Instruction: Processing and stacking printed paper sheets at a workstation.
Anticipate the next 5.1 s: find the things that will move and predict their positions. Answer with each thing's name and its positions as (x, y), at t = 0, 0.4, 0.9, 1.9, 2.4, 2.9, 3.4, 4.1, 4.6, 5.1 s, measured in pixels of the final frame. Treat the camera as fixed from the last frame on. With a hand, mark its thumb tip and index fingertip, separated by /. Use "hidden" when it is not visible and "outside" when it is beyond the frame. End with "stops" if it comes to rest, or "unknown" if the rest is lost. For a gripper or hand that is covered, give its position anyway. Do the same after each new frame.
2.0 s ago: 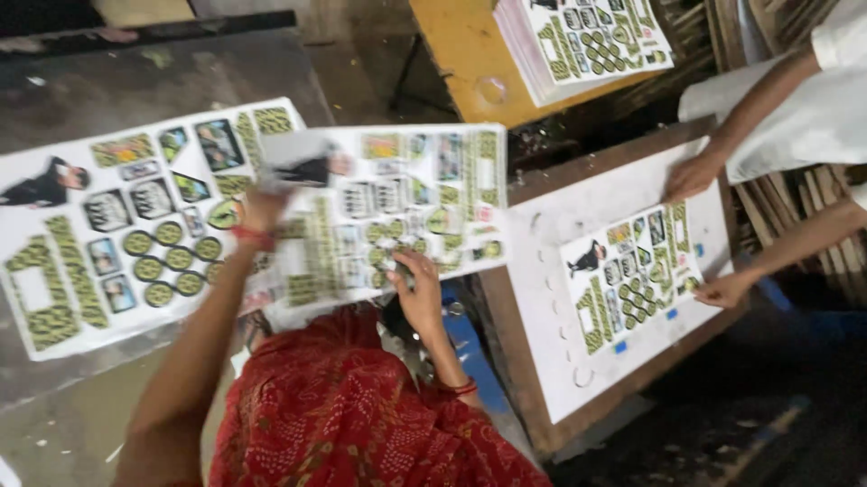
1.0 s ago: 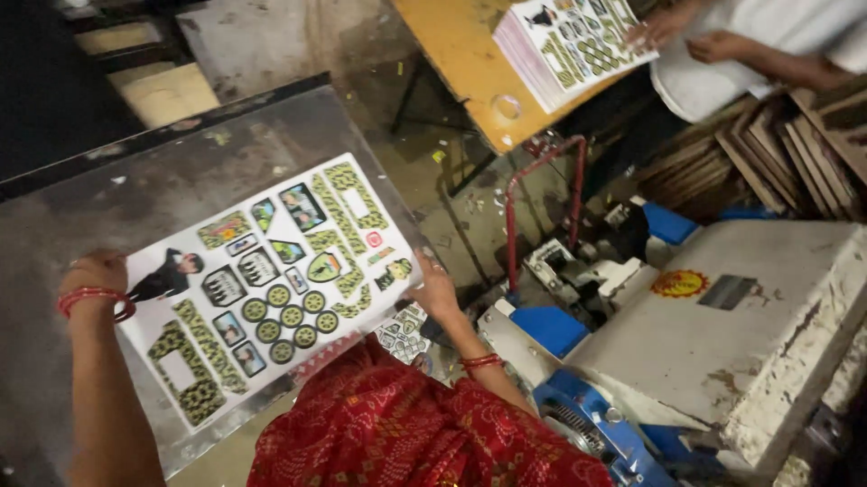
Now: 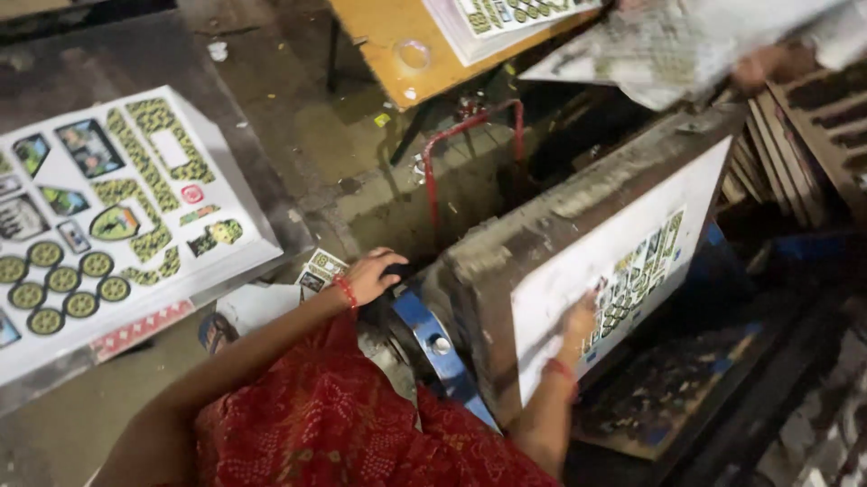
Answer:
printed sticker sheet: (630, 287) (376, 192) (36, 249) (40, 244) (40, 244) (40, 244) hidden hidden hidden hidden
printed sticker sheet: (664, 47) (664, 47) (664, 47) (664, 47) (664, 47) (316, 232) outside (16, 244) (46, 228) (46, 228)
printed sticker sheet: hidden (510, 0) (510, 0) (510, 0) (510, 0) (510, 0) (510, 0) hidden hidden (562, 271)
left hand: (396, 277)/(402, 258) (293, 208)/(278, 212) outside (246, 217)/(239, 193) (372, 272)/(377, 253) (295, 215)/(296, 211) outside outside (272, 226)/(269, 201) (391, 286)/(396, 269)
right hand: (600, 296)/(593, 305) (329, 263)/(341, 239) (180, 269)/(187, 230) (418, 316)/(413, 314) (633, 335)/(625, 340) (339, 263)/(359, 235) (152, 283)/(156, 233) (237, 277)/(248, 240) (585, 385)/(576, 371) (487, 274)/(506, 274)

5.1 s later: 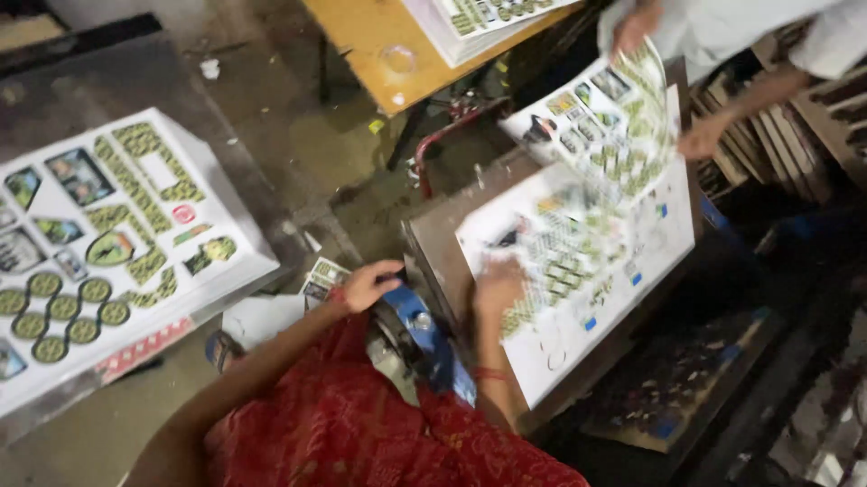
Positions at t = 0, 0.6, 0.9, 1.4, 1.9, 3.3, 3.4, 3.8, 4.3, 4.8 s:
printed sticker sheet: (562, 254) outside outside outside (29, 278) hidden hidden hidden hidden hidden
printed sticker sheet: (603, 129) (603, 129) hidden hidden hidden outside outside outside outside outside
printed sticker sheet: hidden outside outside outside outside hidden hidden hidden hidden (568, 276)
left hand: (395, 285)/(398, 268) outside outside outside (262, 241)/(257, 218) outside outside outside (229, 254)/(222, 232) (334, 297)/(339, 282)
right hand: (490, 265)/(508, 263) (165, 282)/(165, 251) (188, 289)/(192, 225) (215, 280)/(230, 230) (514, 335)/(511, 337) (153, 316)/(154, 252) (178, 313)/(176, 238) (207, 302)/(216, 254) (456, 340)/(441, 348) (535, 287)/(536, 287)

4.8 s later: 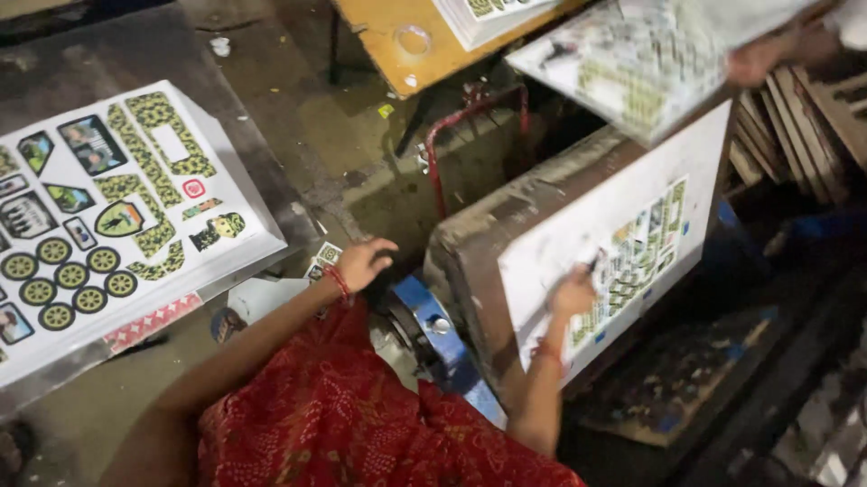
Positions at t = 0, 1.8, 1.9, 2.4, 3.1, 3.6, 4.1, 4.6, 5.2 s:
printed sticker sheet: (630, 260) (113, 248) (113, 248) (113, 248) (113, 248) hidden hidden hidden hidden
printed sticker sheet: (650, 54) (650, 54) (650, 54) (650, 54) (180, 207) (103, 243) (79, 236) (52, 251) (52, 251)
printed sticker sheet: hidden outside outside outside outside hidden hidden hidden (432, 220)
left hand: (390, 263)/(393, 250) (133, 197)/(116, 188) (193, 184)/(178, 170) (394, 245)/(396, 228) outside outside (48, 184)/(22, 161) (303, 206)/(306, 191) (364, 235)/(363, 237)
right hand: (581, 272)/(580, 273) (410, 295)/(413, 297) (444, 299)/(444, 304) (667, 325)/(663, 331) (243, 240)/(251, 212) (252, 260)/(258, 187) (294, 273)/(300, 247) (646, 391)/(641, 378) (354, 262)/(371, 239)

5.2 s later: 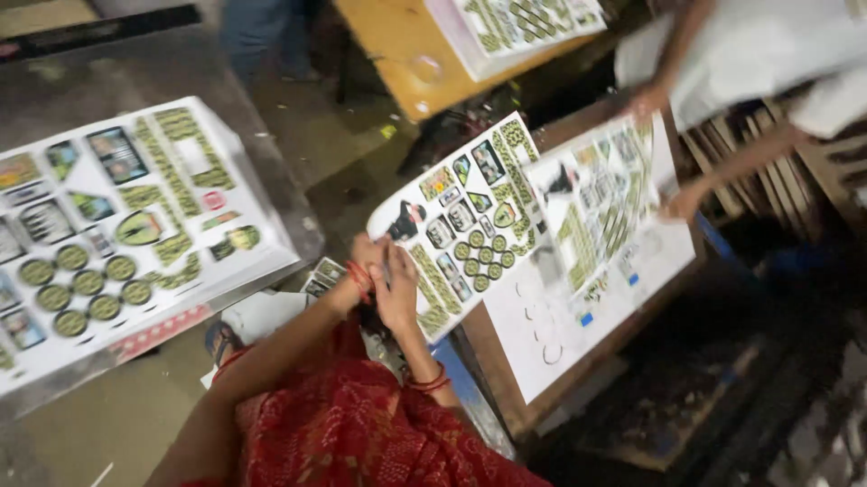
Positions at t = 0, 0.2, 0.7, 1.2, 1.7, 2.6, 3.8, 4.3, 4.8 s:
printed sticker sheet: (461, 223) (308, 184) (32, 211) (65, 207) (103, 202) (103, 202) hidden hidden hidden
printed sticker sheet: (599, 200) (599, 200) hidden hidden hidden (366, 167) (102, 208) stops
printed sticker sheet: (531, 19) (531, 19) (531, 19) (531, 19) (531, 19) (531, 19) hidden hidden (599, 287)
left hand: (388, 237)/(386, 239) (207, 185)/(200, 185) outside outside (274, 187)/(275, 167) (286, 188)/(284, 192) outside (367, 401)/(375, 399) (392, 296)/(399, 294)
right hand: (384, 261)/(400, 240) (338, 242)/(345, 224) (235, 263)/(241, 196) (267, 244)/(284, 199) (499, 330)/(486, 331) (321, 244)/(333, 224) outside outside (516, 282)/(534, 282)

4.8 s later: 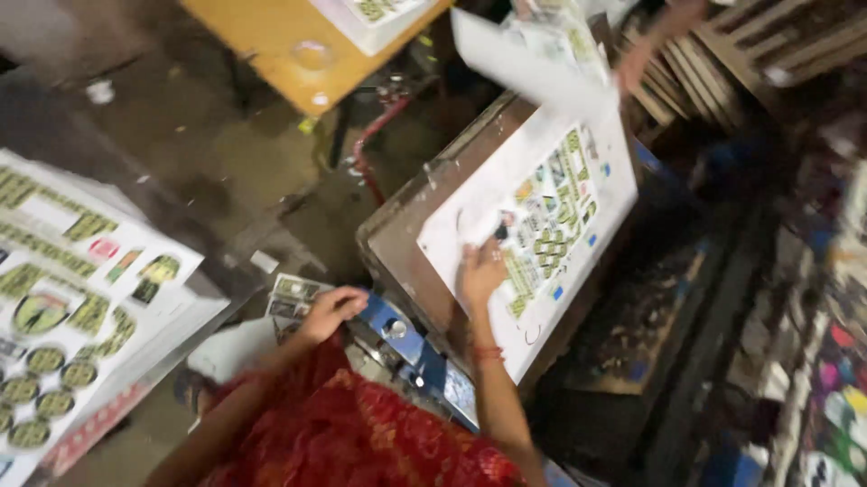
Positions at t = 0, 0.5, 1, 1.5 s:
printed sticker sheet: (542, 223) (111, 260) outside (9, 317)
left hand: (361, 294)/(368, 290) outside outside outside
right hand: (470, 243)/(486, 237) (195, 278)/(196, 261) (130, 278)/(141, 213) (189, 296)/(196, 249)

